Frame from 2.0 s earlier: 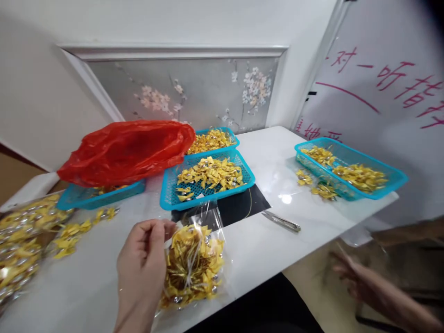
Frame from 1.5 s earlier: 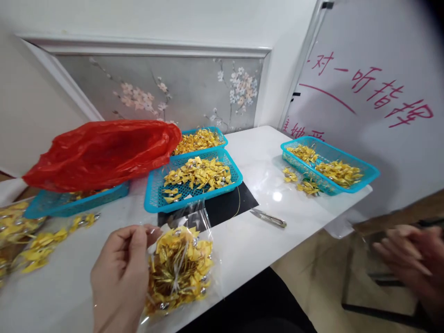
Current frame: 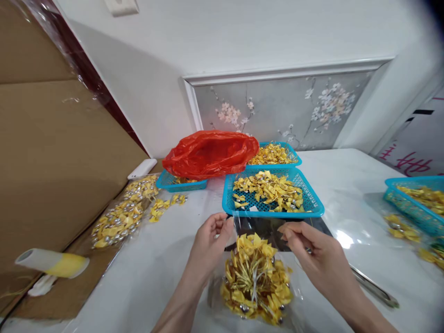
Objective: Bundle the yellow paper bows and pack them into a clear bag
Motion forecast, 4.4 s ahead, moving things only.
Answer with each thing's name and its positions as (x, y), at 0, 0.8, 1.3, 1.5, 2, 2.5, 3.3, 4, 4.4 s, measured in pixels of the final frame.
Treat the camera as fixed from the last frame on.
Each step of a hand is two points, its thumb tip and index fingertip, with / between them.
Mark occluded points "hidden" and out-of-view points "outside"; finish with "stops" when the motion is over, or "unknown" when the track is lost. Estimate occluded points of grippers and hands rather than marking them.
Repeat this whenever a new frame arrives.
clear bag of yellow bows: (256, 277) (275, 277) (275, 297) (271, 285) (264, 278) (274, 283) (273, 319) (271, 294) (271, 292)
left hand: (233, 218)/(232, 218) (205, 258)/(214, 268) (227, 251)/(231, 258) (224, 236)/(228, 245) (224, 234)/(230, 242) (211, 275)/(228, 282) (234, 267)/(229, 278) (231, 260)/(235, 264) (228, 262)/(235, 267)
right hand: (288, 235)/(282, 237) (355, 261)/(340, 261) (333, 251)/(318, 254) (322, 239)/(312, 247) (301, 233)/(301, 243) (360, 273)/(347, 271) (298, 260)/(297, 268) (304, 261)/(300, 268) (308, 262)/(303, 270)

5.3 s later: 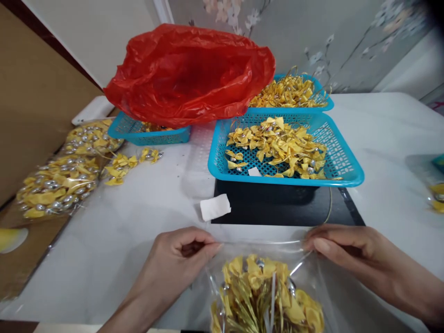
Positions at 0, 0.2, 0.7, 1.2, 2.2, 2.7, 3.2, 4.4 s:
clear bag of yellow bows: (264, 296) (266, 296) (264, 295) (264, 303) (264, 305) (263, 304) (264, 311) (258, 304)
left hand: (218, 245)/(216, 253) (219, 245)/(217, 253) (208, 242)/(208, 233) (259, 249)/(254, 259) (247, 255)/(253, 264) (249, 255)/(251, 262) (229, 264)/(235, 268) (290, 257)/(286, 269)
right hand: (312, 245)/(320, 266) (310, 241)/(317, 261) (313, 247)/(313, 259) (312, 251)/(310, 263) (284, 252)/(287, 263) (303, 254)/(300, 263) (306, 254)/(304, 266) (347, 279)/(310, 266)

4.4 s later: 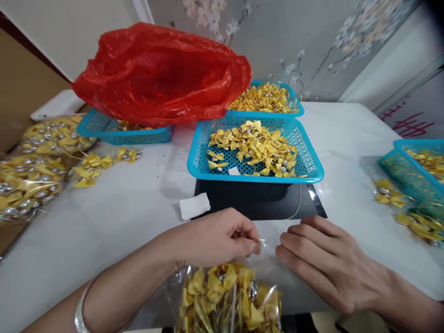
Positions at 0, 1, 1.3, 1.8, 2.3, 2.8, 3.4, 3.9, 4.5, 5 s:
clear bag of yellow bows: (229, 296) (231, 297) (230, 293) (231, 295) (232, 292) (229, 291) (230, 297) (217, 315) outside outside
left hand: (260, 251)/(256, 262) (263, 268)/(268, 252) (271, 252)/(265, 257) (262, 256)/(263, 250) (258, 256)/(262, 243) (254, 254)/(261, 243) (253, 245)/(257, 250) (165, 300)/(168, 262) (173, 294)/(167, 273) (168, 296)/(164, 280)
right hand: (301, 264)/(277, 257) (280, 241)/(266, 243) (313, 266)/(281, 258) (264, 245)/(258, 217) (275, 244)/(262, 214) (283, 236)/(273, 208) (270, 247)/(289, 271) (248, 243)/(236, 236) (177, 290)/(170, 289) (184, 293)/(177, 301)

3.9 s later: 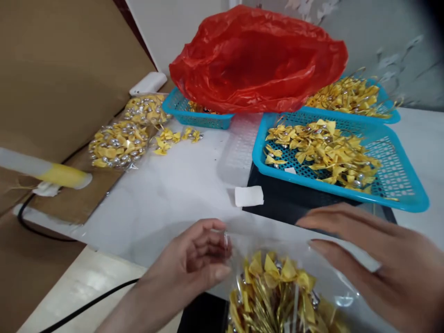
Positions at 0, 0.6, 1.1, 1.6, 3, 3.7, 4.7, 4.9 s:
clear bag of yellow bows: (283, 294) (243, 310) (236, 319) (250, 310) (283, 300) (262, 316) (287, 314) (289, 312)
left hand: (228, 261)/(226, 229) (237, 258)/(227, 239) (234, 258)/(225, 243) (238, 256)/(229, 247) (249, 248)/(246, 242) (255, 247)/(249, 261) (253, 248)/(244, 264) (253, 248)/(245, 262)
right hand: (321, 239)/(305, 229) (246, 256)/(232, 253) (248, 262)/(237, 266) (261, 246)/(248, 259) (277, 245)/(287, 264) (264, 263)/(256, 266) (253, 232)/(257, 247) (249, 234)/(261, 252)

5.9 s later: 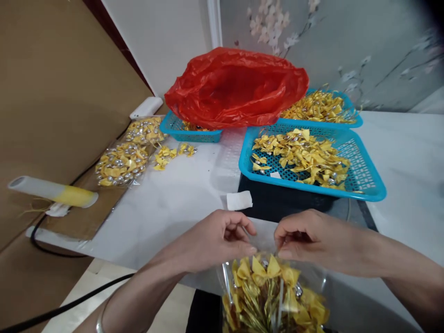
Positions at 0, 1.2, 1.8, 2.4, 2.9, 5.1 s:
clear bag of yellow bows: (273, 295) (276, 292) (276, 282) (273, 290) (259, 292) (70, 124)
left hand: (258, 252)/(257, 241) (240, 246)/(233, 257) (233, 242)/(232, 239) (226, 246)/(220, 247) (250, 275)/(246, 257) unknown
right hand: (278, 253)/(284, 260) (287, 258)/(287, 260) (331, 233)/(318, 236) (312, 248)/(331, 263) (301, 255)/(317, 267) (36, 83)/(39, 71)

